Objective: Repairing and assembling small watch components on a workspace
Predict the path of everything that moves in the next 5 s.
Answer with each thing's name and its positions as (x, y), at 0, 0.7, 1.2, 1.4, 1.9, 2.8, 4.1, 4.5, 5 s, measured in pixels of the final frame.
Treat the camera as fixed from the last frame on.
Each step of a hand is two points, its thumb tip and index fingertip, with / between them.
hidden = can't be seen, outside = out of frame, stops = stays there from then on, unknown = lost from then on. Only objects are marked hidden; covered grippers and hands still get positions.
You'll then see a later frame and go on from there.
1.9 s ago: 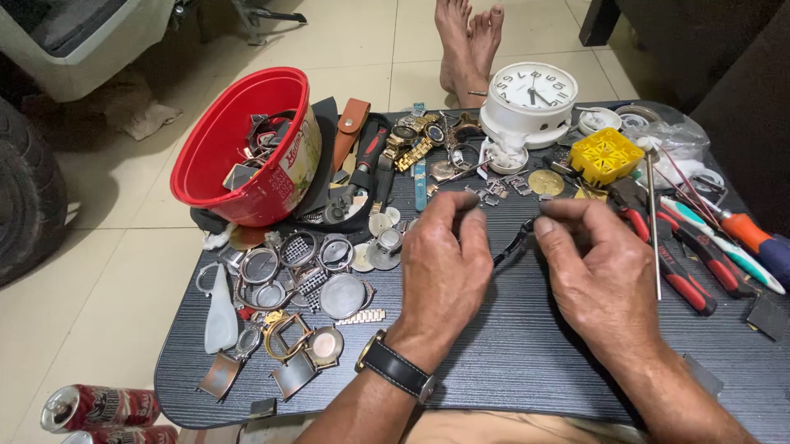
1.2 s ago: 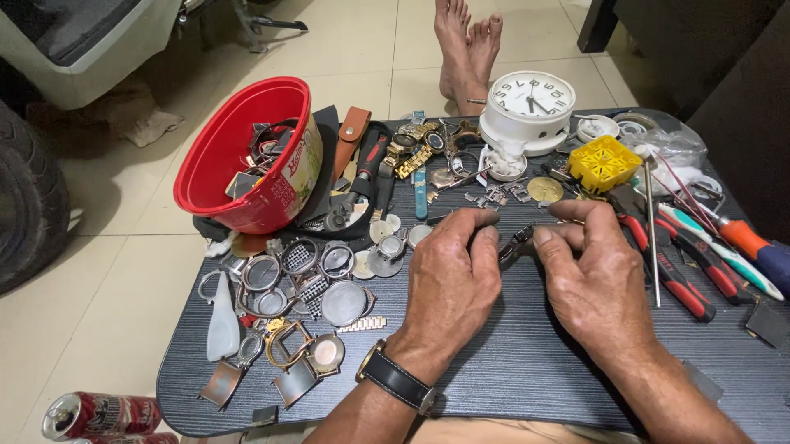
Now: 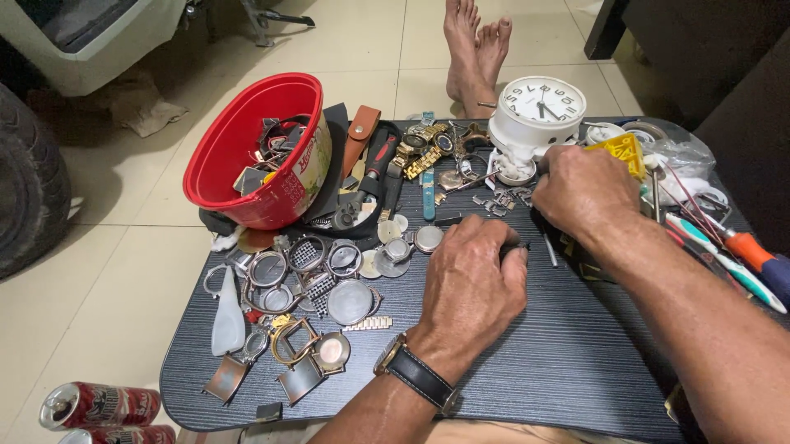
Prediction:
dark metal link wristwatch: (509, 248) (507, 249) (503, 221) (502, 223) (510, 228) hidden (504, 231) (485, 228) hidden
left hand: (518, 255)/(515, 244) (518, 254)/(514, 249) (506, 233)/(499, 232) (505, 233)/(499, 228) (500, 232)/(493, 227) (494, 231)/(495, 227) (469, 215)/(475, 210) (474, 219)/(480, 219) (476, 222)/(480, 220)
right hand: (552, 182)/(545, 182) (550, 186)/(557, 192) (521, 206)/(522, 222) (523, 213)/(527, 231) (530, 210)/(505, 213) (562, 188)/(552, 179) (554, 186)/(561, 192) (553, 176)/(542, 162) (536, 189)/(541, 190)

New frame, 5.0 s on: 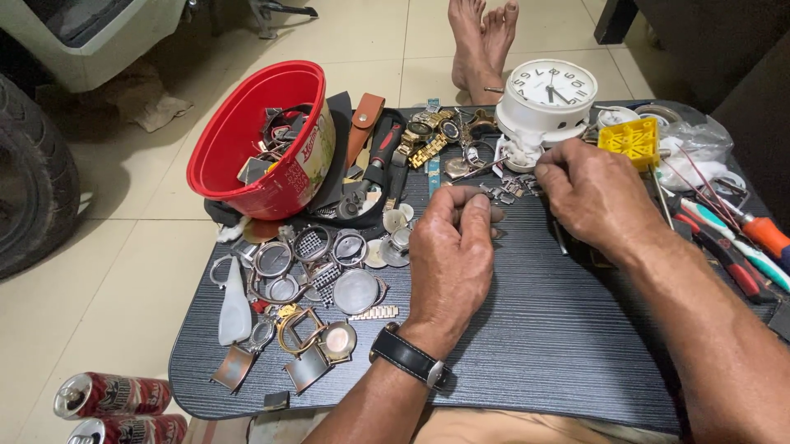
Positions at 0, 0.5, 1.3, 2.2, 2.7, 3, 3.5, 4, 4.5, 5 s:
dark metal link wristwatch: hidden hidden (519, 213) (522, 218) hidden hidden hidden hidden (513, 220) (517, 233)
left hand: (483, 205)/(487, 203) (485, 210)/(491, 202) (512, 221)/(513, 216) (513, 225)/(514, 227) (496, 214)/(495, 216) (494, 211)/(495, 214) (499, 215)/(499, 218) stops
right hand: (544, 173)/(549, 175) (575, 229)/(566, 206) (542, 220)/(543, 201) (533, 233)/(529, 217) (563, 260)/(551, 247) (554, 266)/(551, 257) (548, 265)/(545, 260) (545, 261)/(548, 265) (541, 228)/(551, 214) (528, 219)/(536, 211)

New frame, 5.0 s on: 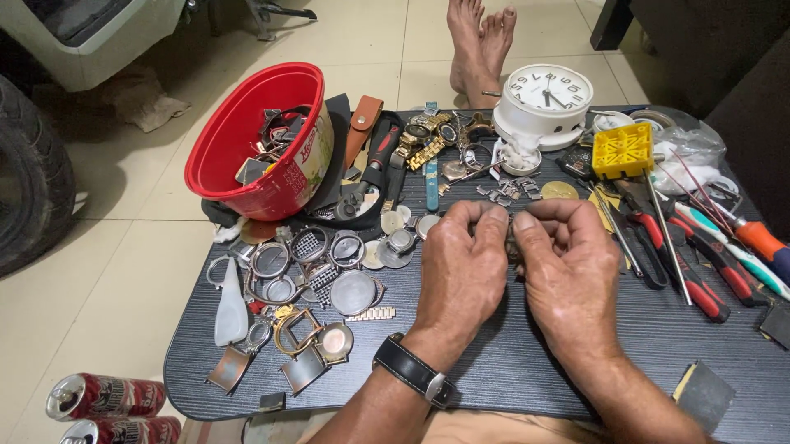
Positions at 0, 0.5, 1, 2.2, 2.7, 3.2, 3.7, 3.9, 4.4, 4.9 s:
right hand: (522, 223)/(530, 215) (524, 227)/(539, 212) (524, 228)/(539, 212) (522, 232)/(525, 216) (523, 231)/(511, 216) (522, 234)/(529, 207) (522, 232)/(534, 210) (524, 234)/(535, 211) stops

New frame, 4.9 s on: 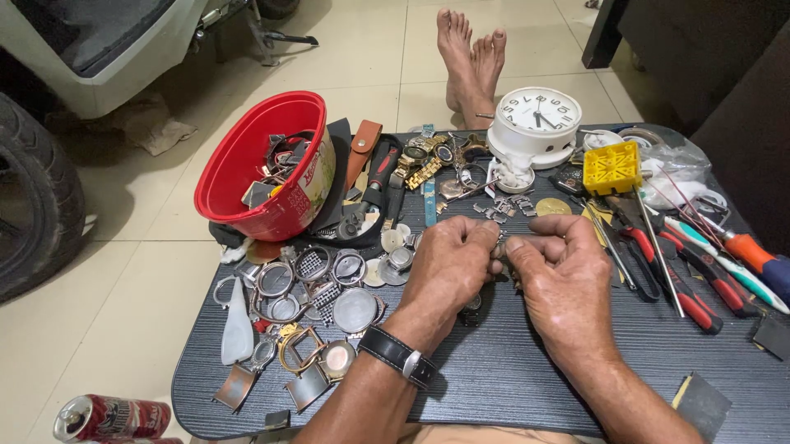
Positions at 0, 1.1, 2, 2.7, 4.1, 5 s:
dark metal link wristwatch: (499, 250) (501, 255) (492, 257) (484, 269) stops
small metal hammer: (657, 248) (657, 248) (657, 248) (657, 248) (650, 241) (620, 209)
left hand: (491, 228)/(499, 251) (493, 234)/(497, 256) (491, 237)/(496, 250) (497, 268)/(495, 269) (489, 268)/(488, 270) (497, 271)/(492, 271)
right hand: (515, 251)/(534, 226) (519, 254)/(535, 240) (509, 248)/(516, 229) (562, 244)/(569, 232) (645, 216)/(664, 249) (617, 235)/(604, 246)

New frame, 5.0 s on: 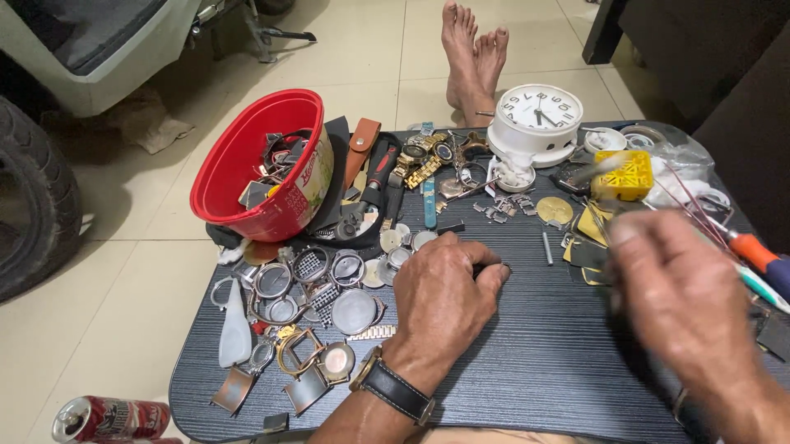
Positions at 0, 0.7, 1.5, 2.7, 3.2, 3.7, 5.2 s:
small metal hammer: (630, 212) (548, 277) (547, 278) (536, 278) (568, 268) (589, 267) (666, 349)
left hand: (499, 272)/(494, 272) (499, 272)/(491, 271) (501, 272)/(491, 271) (481, 275)/(479, 271) (487, 263)/(481, 260) (503, 271)/(500, 269) (505, 278)/(512, 259)
right hand: (622, 236)/(609, 246) (571, 290)/(574, 295) (566, 290)/(566, 291) (551, 295)/(552, 289) (581, 283)/(591, 277) (612, 276)/(611, 256) (526, 269)/(528, 255)

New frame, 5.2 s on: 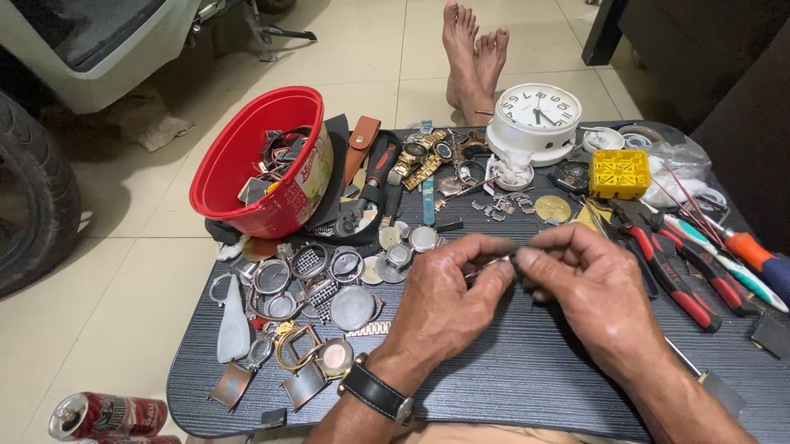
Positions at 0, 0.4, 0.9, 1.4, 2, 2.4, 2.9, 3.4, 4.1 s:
dark metal link wristwatch: (494, 263) (505, 247) (496, 237) (488, 245) (504, 261) (497, 260) (498, 260) (507, 250) (503, 251)
left hand: (503, 272)/(511, 254) (499, 268)/(501, 234) (474, 266)/(461, 226) (468, 250)/(474, 228) (489, 265)/(501, 257) (484, 262)/(493, 246) (490, 267)/(494, 251) (494, 262)/(496, 253) (486, 259)/(497, 252)
right hand: (525, 264)/(526, 251) (556, 223)/(561, 209) (568, 223)/(574, 204) (526, 249)/(522, 230) (513, 256)/(505, 239) (513, 260)/(514, 235) (515, 264)/(510, 226) (533, 245)/(536, 216) (531, 245)/(531, 220)

